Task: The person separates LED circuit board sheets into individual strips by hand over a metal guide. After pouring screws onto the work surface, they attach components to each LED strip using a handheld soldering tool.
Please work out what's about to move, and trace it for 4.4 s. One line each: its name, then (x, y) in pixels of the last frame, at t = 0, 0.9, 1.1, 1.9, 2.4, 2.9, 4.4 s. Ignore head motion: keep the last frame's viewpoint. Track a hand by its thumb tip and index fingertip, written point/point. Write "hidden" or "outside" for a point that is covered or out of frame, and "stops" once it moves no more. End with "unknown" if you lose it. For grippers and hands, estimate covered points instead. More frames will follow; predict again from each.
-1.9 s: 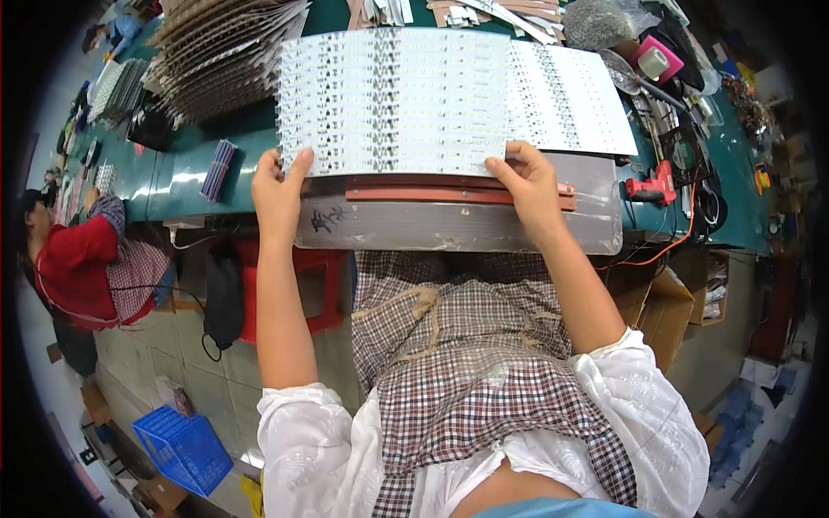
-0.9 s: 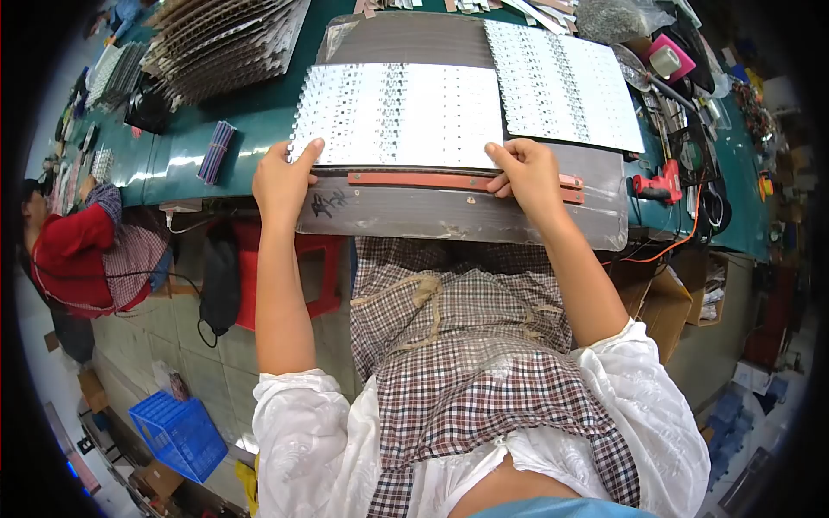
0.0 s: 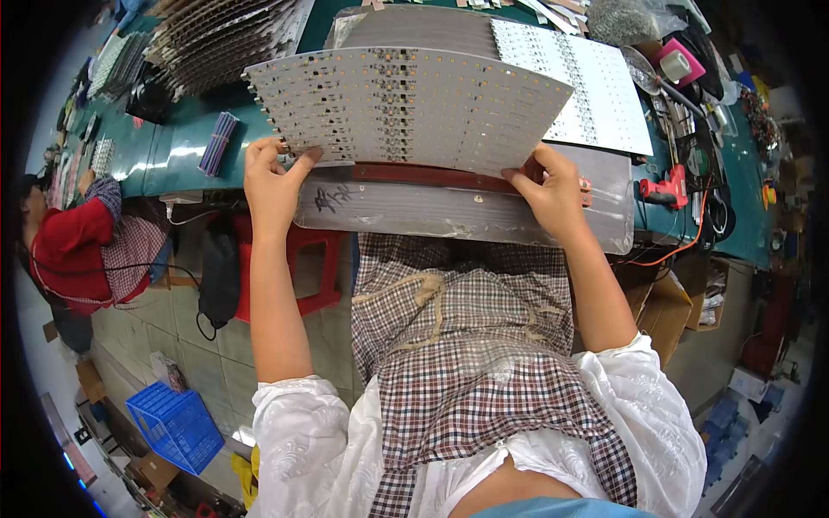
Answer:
white LED circuit board sheet: (407, 110) (407, 96) (405, 86) (403, 121) (402, 121) (407, 105) (398, 126)
left hand: (316, 150)/(293, 147) (322, 122)/(305, 139) (314, 120)/(300, 133) (314, 151)/(293, 148) (316, 147)/(306, 139) (325, 130)/(303, 149) (311, 146)/(303, 151)
right hand: (510, 176)/(511, 161) (507, 138)/(510, 151) (502, 144)/(515, 143) (501, 177)/(513, 169) (501, 164)/(504, 162) (498, 148)/(507, 166) (501, 158)/(504, 165)

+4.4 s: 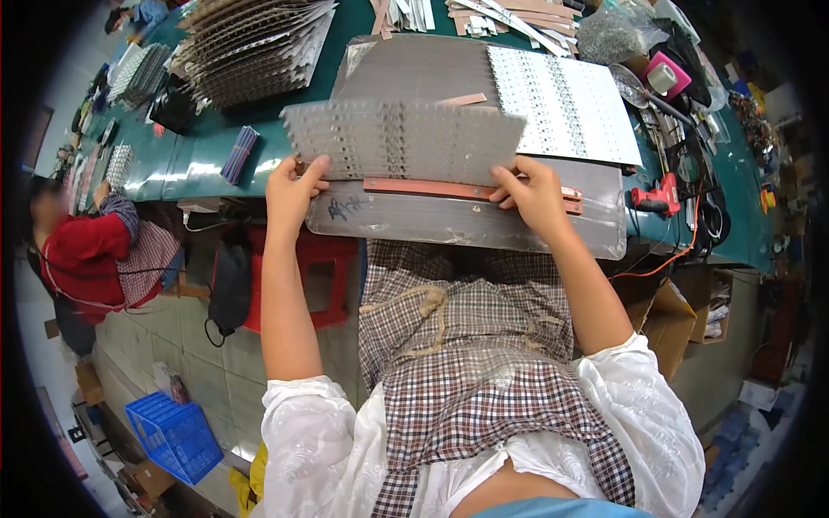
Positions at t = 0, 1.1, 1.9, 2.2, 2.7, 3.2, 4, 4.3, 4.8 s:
white LED circuit board sheet: (404, 142) (406, 151) (406, 145) (406, 156) (408, 134) (407, 161) (408, 158) (407, 165) (407, 167)
left hand: (327, 159)/(318, 165) (326, 167)/(316, 157) (325, 164)/(313, 166) (329, 168)/(318, 158) (334, 140)/(320, 146) (331, 168)/(318, 155) (331, 156)/(317, 155) (331, 172)/(319, 164) (328, 176)/(317, 164)
right hand: (495, 171)/(499, 177) (493, 179)/(506, 180) (496, 176)/(512, 179) (496, 178)/(506, 178) (501, 154)/(504, 162) (496, 182)/(507, 181) (496, 176)/(509, 177) (495, 182)/(502, 176) (493, 173)/(496, 177)

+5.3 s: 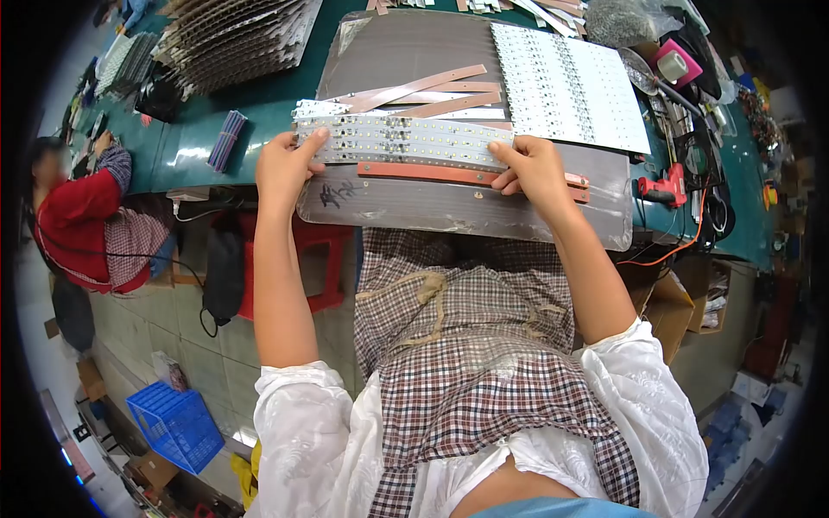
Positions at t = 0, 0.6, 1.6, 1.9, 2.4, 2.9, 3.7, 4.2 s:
white LED circuit board sheet: (405, 139) (403, 104) (406, 148) (402, 126) (408, 154) (413, 152) hidden hidden
left hand: (324, 133)/(313, 144) (319, 104)/(304, 108) (335, 134)/(307, 143) (318, 113)/(305, 128) (326, 147)/(320, 142) (339, 141)/(330, 153) (334, 92)/(297, 76) (517, 111)/(497, 92)
right hand: (492, 145)/(501, 164) (501, 109)/(512, 114) (494, 140)/(495, 152) (504, 120)/(503, 127) (500, 159)/(502, 155) (495, 158)/(501, 165) (532, 104)/(552, 86) (646, 112)/(661, 119)

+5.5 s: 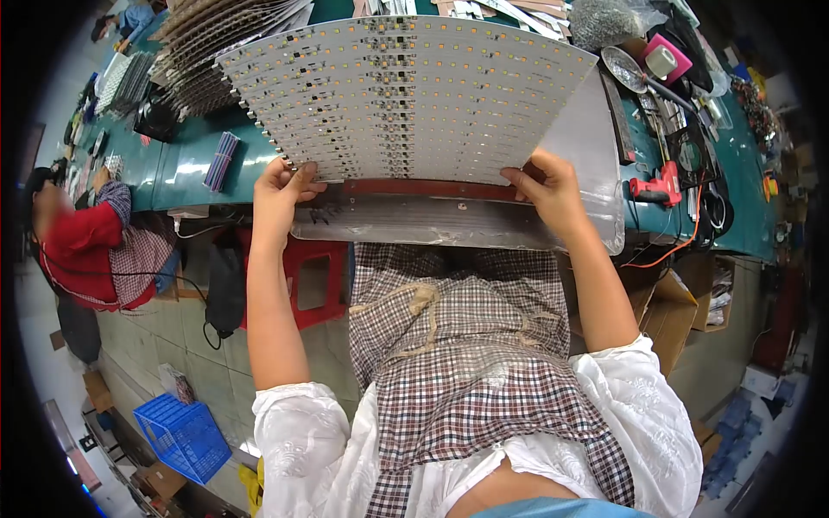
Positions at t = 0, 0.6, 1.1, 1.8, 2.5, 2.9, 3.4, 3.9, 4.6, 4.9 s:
white LED circuit board sheet: (405, 104) (401, 94) (398, 90) (385, 102) (392, 92) (384, 107) (384, 119) (392, 100) (385, 116) (384, 126)
left hand: (311, 163)/(309, 162) (317, 146)/(309, 161) (318, 123)/(308, 138) (307, 166)/(293, 160) (309, 141)/(300, 155) (309, 164)/(297, 161) (309, 168)/(297, 165) (312, 142)/(296, 148) (310, 166)/(295, 156) (312, 171)/(297, 164)
right hand: (505, 177)/(504, 163) (490, 158)/(495, 172) (494, 132)/(492, 142) (484, 173)/(491, 162) (482, 153)/(487, 152) (478, 175)/(498, 173) (480, 175)/(488, 168) (480, 147)/(483, 159) (480, 174)/(503, 174) (477, 181)/(485, 173)

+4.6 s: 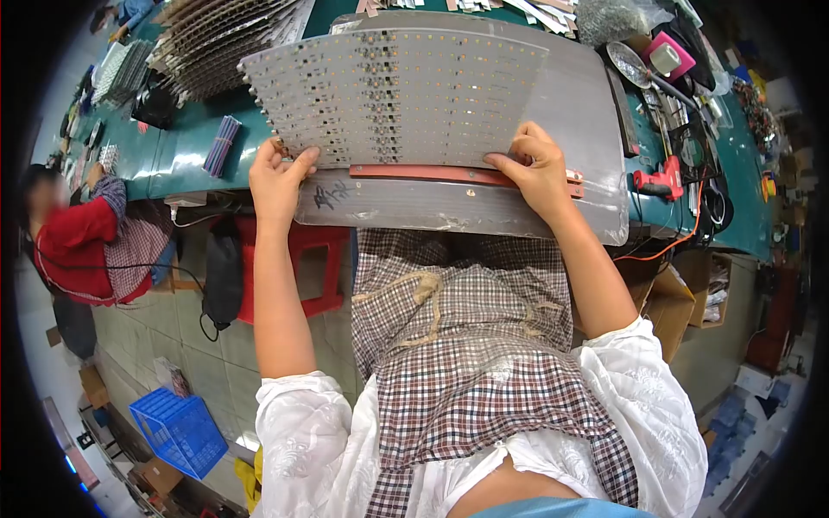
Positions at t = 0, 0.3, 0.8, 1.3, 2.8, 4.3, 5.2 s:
white LED circuit board sheet: (394, 100) (393, 110) (403, 98) (403, 91) (404, 65) (395, 121) (402, 115)
left hand: (314, 149)/(299, 139) (316, 155)/(301, 148) (321, 133)/(304, 142) (317, 142)/(294, 144) (323, 105)/(301, 115) (316, 152)/(298, 149) (320, 132)/(306, 146)
right hand: (489, 160)/(512, 162) (486, 168)/(494, 160) (486, 143)/(496, 158) (493, 143)/(504, 136) (494, 111)/(501, 107) (494, 161)/(508, 160) (493, 144)/(495, 153)

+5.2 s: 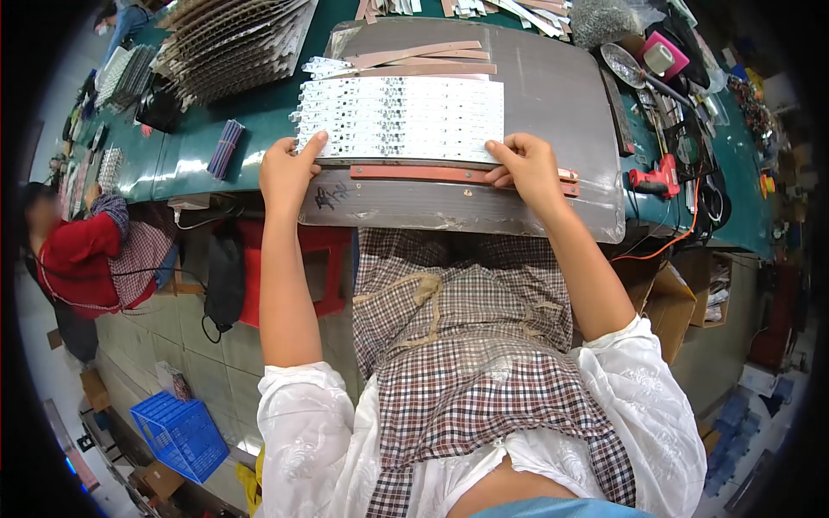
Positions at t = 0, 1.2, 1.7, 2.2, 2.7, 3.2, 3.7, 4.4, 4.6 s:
white LED circuit board sheet: (400, 118) (408, 120) (402, 127) (398, 141) (394, 137) (399, 129) (398, 132) (397, 147) (398, 151)
left hand: (321, 135)/(308, 149) (316, 137)/(303, 154) (301, 142)/(287, 146) (302, 160)/(291, 142) (317, 152)/(307, 142) (323, 136)/(309, 149) (316, 139)/(301, 140) (316, 155)/(309, 146) (315, 154)/(308, 149)
right hand: (488, 144)/(491, 154) (486, 149)/(492, 162) (486, 164)/(499, 159) (493, 168)/(504, 163) (491, 165)/(503, 160) (486, 141)/(490, 155) (495, 151)/(504, 147) (499, 163)/(511, 158) (491, 164)/(496, 166)

